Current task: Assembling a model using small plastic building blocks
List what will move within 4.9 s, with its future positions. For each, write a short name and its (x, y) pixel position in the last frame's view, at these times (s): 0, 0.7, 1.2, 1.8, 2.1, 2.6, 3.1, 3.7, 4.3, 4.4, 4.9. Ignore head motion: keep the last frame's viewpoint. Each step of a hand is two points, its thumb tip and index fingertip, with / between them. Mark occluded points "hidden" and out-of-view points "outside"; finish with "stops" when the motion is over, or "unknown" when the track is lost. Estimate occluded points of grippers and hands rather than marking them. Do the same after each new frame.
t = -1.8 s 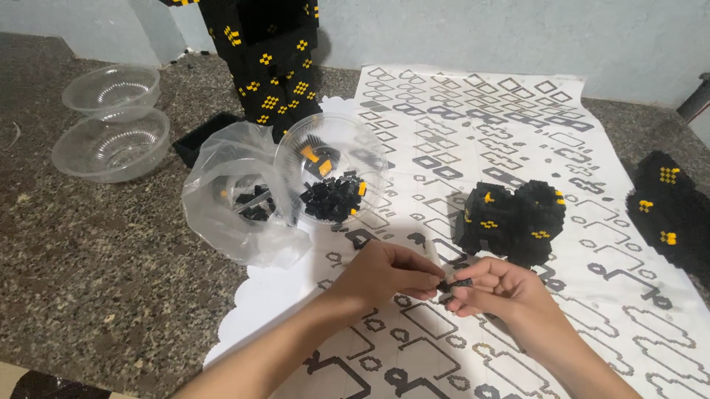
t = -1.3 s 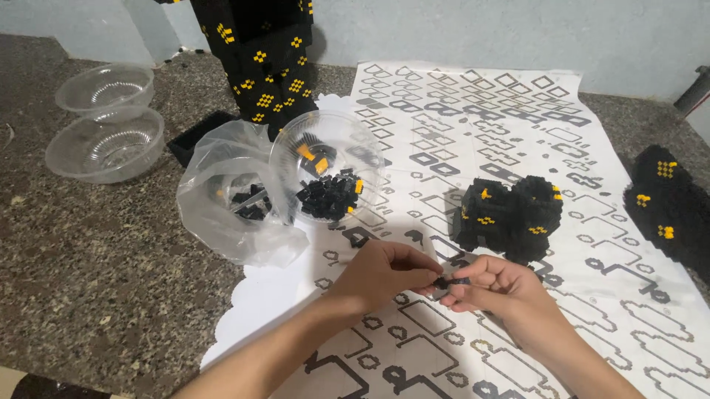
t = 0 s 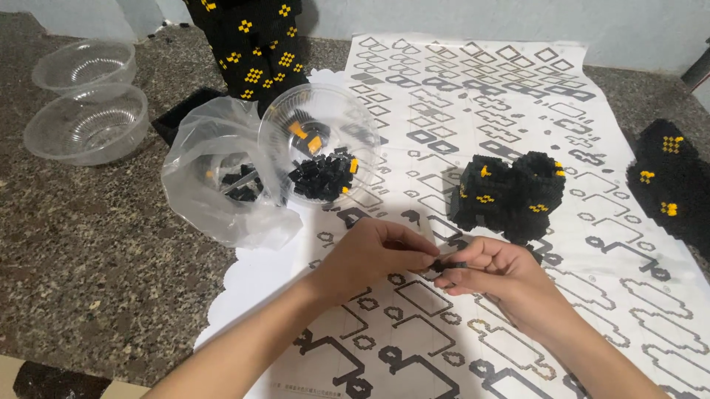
small black and yellow brick piece: (446, 266) (450, 270) (449, 270) (450, 269) (456, 259) stops
right hand: (452, 277)/(452, 267) (454, 282)/(453, 272) (453, 282)/(459, 274) (454, 281)/(455, 269) (457, 273)/(458, 256) (456, 271)/(458, 255) (455, 274)/(462, 260) stops

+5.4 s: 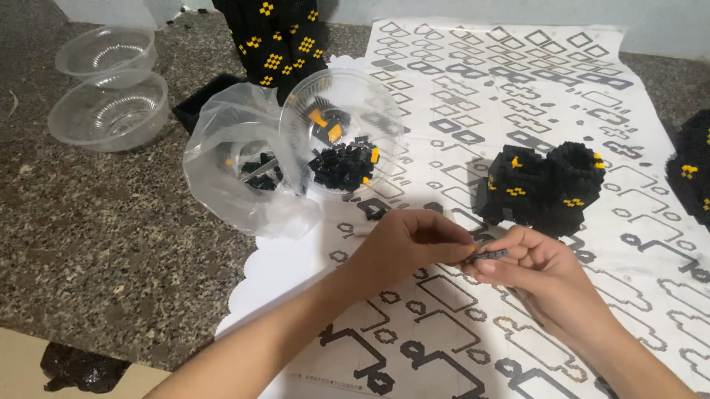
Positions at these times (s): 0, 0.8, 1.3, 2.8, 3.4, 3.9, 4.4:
small black and yellow brick piece: (487, 255) (485, 251) (486, 254) (487, 256) (488, 257) (488, 261) (468, 265)
left hand: (469, 255)/(470, 244) (462, 256)/(466, 251) (464, 264)/(469, 253) (466, 260)/(471, 252) (469, 261)/(471, 253) (467, 267)/(471, 254) (438, 239)/(434, 227)
right hand: (483, 268)/(485, 255) (485, 264)/(481, 247) (490, 267)/(484, 247) (487, 269)/(486, 253) (488, 271)/(486, 252) (481, 277)/(485, 262) (456, 280)/(458, 268)

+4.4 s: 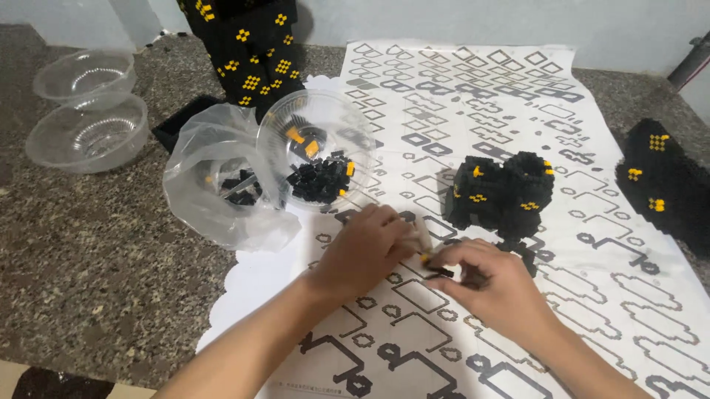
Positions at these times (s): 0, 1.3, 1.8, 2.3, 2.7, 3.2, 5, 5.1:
small white plastic hammer: (423, 235) (429, 250) (439, 243) (430, 248) (429, 253) (395, 261) (486, 256) (486, 256)
left hand: (410, 244)/(406, 234) (419, 250)/(425, 249) (423, 248)/(432, 241) (410, 253)/(417, 247) (413, 253)/(420, 248) (387, 256)/(397, 248) (387, 279)/(346, 182) (384, 253)/(349, 168)
right hand: (426, 282)/(428, 270) (444, 270)/(454, 256) (441, 272)/(458, 259) (446, 269)/(452, 250) (449, 270)/(452, 249) (449, 271)/(450, 254) (449, 266)/(453, 252) (449, 264)/(453, 252)

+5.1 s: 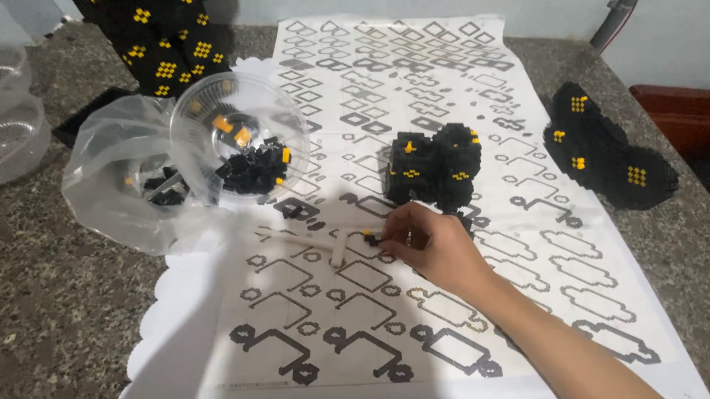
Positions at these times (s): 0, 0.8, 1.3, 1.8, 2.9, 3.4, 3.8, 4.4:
small white plastic hammer: (334, 247) (336, 246) (343, 220) (277, 173) (356, 228) (268, 171) (253, 178) (294, 230)
left hand: (226, 256)/(171, 164) (323, 252)/(332, 231) (334, 221)/(342, 209) (277, 190)/(287, 178) (345, 233)/(345, 240) (267, 175)/(266, 180) (257, 172)/(253, 179) (290, 237)/(290, 231)

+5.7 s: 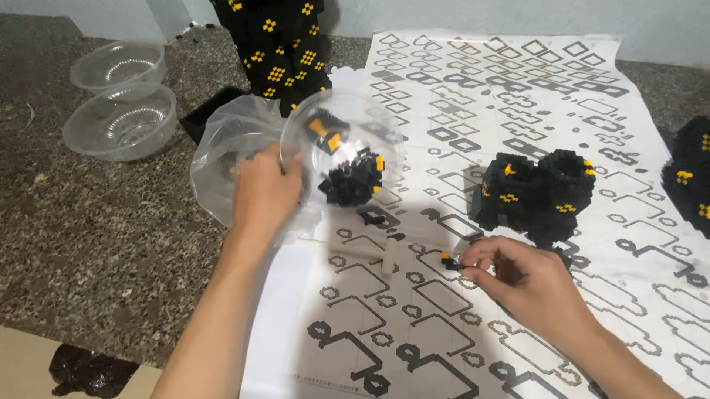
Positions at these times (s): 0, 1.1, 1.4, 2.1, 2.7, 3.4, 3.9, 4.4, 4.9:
clear plastic bowl of bricks: (342, 150) (434, 191) (442, 190) (392, 181) (424, 189) stops
clear plastic bag: (230, 150) (230, 150) (230, 150) (230, 150) (285, 183) (276, 178) (454, 67) (471, 49) (435, 47)
left hand: (295, 158)/(292, 159) (375, 196)/(385, 172) (382, 200)/(390, 169) (342, 160)/(334, 209) (282, 158)/(290, 143) (249, 131)/(258, 130) (428, 25)/(459, 7) (424, 122)/(444, 141) (406, 126)/(412, 121)
right hand: (467, 275)/(467, 268) (488, 249)/(477, 274) (491, 254)/(484, 263) (480, 258)/(464, 256) (479, 257)/(465, 259) (449, 225)/(406, 248) (535, 45)/(434, 26) (528, 41)/(452, 68) (506, 47)/(443, 67)

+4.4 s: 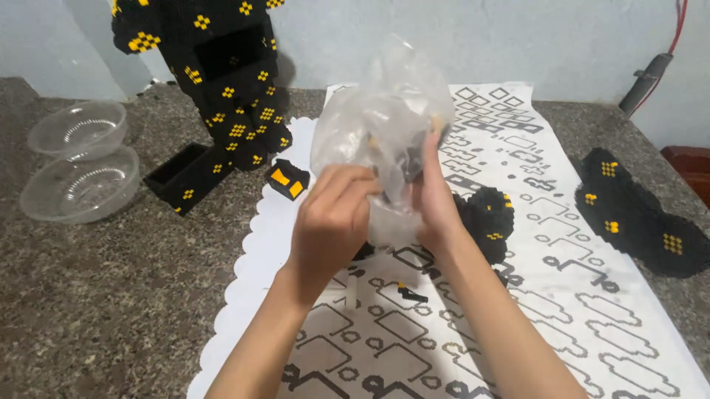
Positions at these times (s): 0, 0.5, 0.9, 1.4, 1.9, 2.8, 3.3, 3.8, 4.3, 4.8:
clear plastic bag: (383, 133) (355, 130) (350, 149) (347, 152) (356, 164) (380, 143) (390, 134) (394, 141) (395, 146) (393, 157)
left hand: (360, 182)/(379, 195) (347, 184)/(354, 177) (352, 195)/(359, 212) (353, 214)/(353, 228) (359, 212)/(358, 226) (332, 199)/(356, 178) (364, 214)/(355, 167) (357, 200)/(360, 179) (341, 186)/(342, 171) (334, 178)/(330, 148)
right hand: (430, 120)/(384, 130) (416, 122)/(377, 128) (412, 124)/(389, 123) (419, 122)/(382, 95) (426, 114)/(390, 109) (496, 110)/(472, 56) (503, 103)/(482, 49) (508, 107)/(485, 51) (494, 102)/(474, 119) (456, 133)/(441, 139)

